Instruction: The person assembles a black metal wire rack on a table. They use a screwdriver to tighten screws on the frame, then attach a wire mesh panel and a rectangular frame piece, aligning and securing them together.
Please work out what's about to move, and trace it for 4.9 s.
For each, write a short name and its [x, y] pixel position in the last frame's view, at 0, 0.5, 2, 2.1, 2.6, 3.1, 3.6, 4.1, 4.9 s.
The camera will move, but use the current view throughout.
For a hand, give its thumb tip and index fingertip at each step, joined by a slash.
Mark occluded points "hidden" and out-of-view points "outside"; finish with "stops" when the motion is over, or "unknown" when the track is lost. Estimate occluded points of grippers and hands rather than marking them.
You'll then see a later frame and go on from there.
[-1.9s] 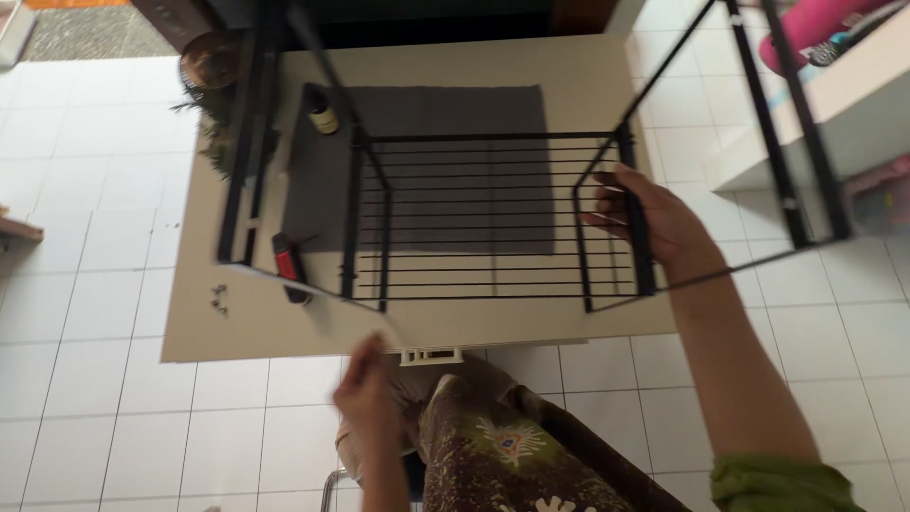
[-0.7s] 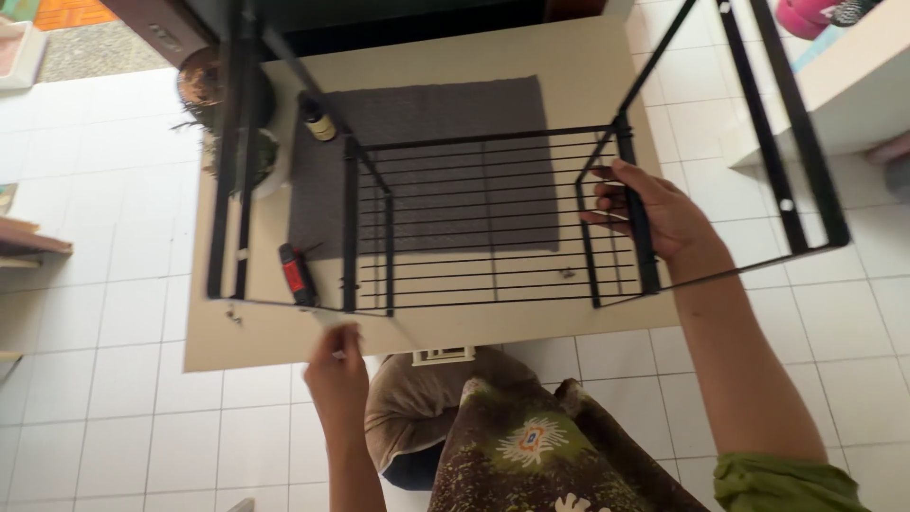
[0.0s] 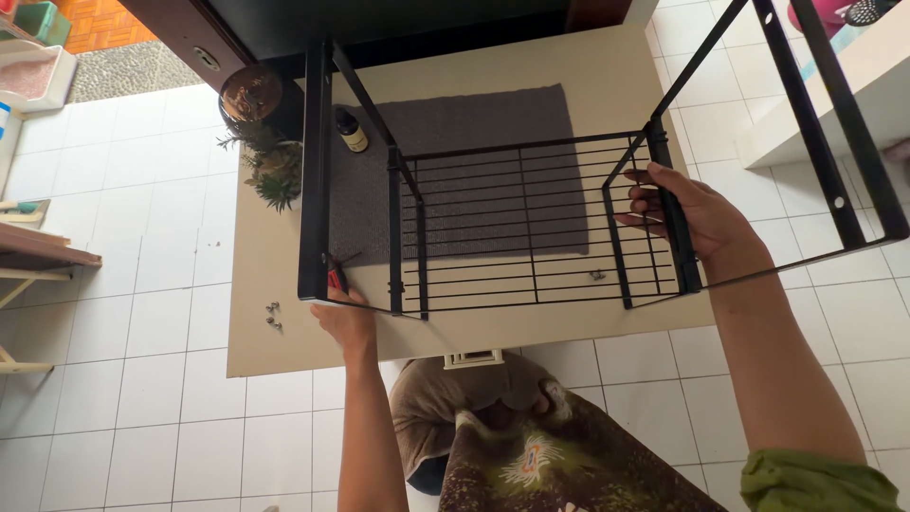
black metal wire rack: [528, 223] [524, 222] [490, 163] [490, 157] [494, 159] [491, 158] [495, 162] [489, 164] [487, 160]
red and black folding screwdriver tool: [334, 276] [341, 330] [353, 102] [355, 91] [341, 81] [395, 279] [388, 288] stops
left hand: [351, 292]/[335, 288] [352, 310]/[351, 302] [372, 126]/[372, 116] [374, 117]/[378, 109] [372, 100]/[369, 89] [419, 280]/[390, 284] [400, 172]/[408, 170] [398, 162]/[407, 152] [393, 155]/[401, 146]
right hand: [653, 167]/[630, 178] [647, 167]/[625, 178] [606, 166]/[595, 174] [603, 168]/[593, 172] [601, 175]/[593, 184] [601, 175]/[592, 185] [599, 184]/[597, 197] [579, 201]/[580, 211] [570, 215]/[568, 225]

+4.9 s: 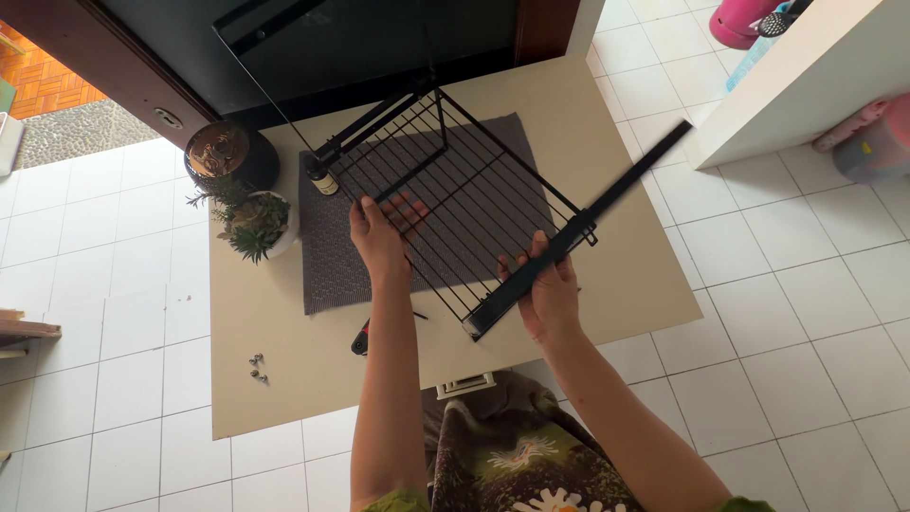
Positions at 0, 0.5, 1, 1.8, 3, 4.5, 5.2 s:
left hand: [363, 199]/[369, 189] [380, 276]/[392, 241] [457, 316]/[464, 322] [441, 315]/[448, 331] [439, 311]/[451, 313] [463, 324]/[473, 325] [459, 322]/[471, 321]
right hand: [540, 239]/[540, 249] [539, 235]/[536, 244] [540, 239]/[536, 248] [560, 243]/[532, 231] [564, 257]/[545, 239] [560, 246]/[549, 255] [544, 253]/[544, 252]

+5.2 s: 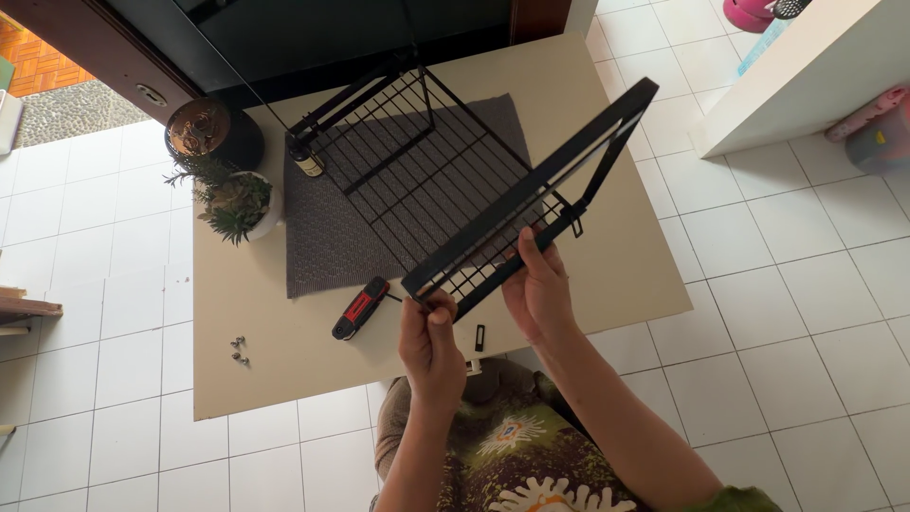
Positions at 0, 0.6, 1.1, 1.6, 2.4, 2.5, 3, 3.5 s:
left hand: [434, 307]/[448, 306] [442, 312]/[452, 292] [452, 309]/[459, 294] [482, 292]/[460, 278] [484, 298]/[475, 287] stops
right hand: [530, 239]/[530, 238] [534, 234]/[526, 228] [530, 229]/[519, 216] [527, 232]/[521, 221] [528, 232]/[518, 220] [527, 230]/[518, 217] [521, 229]/[520, 224] [524, 235]/[520, 227]

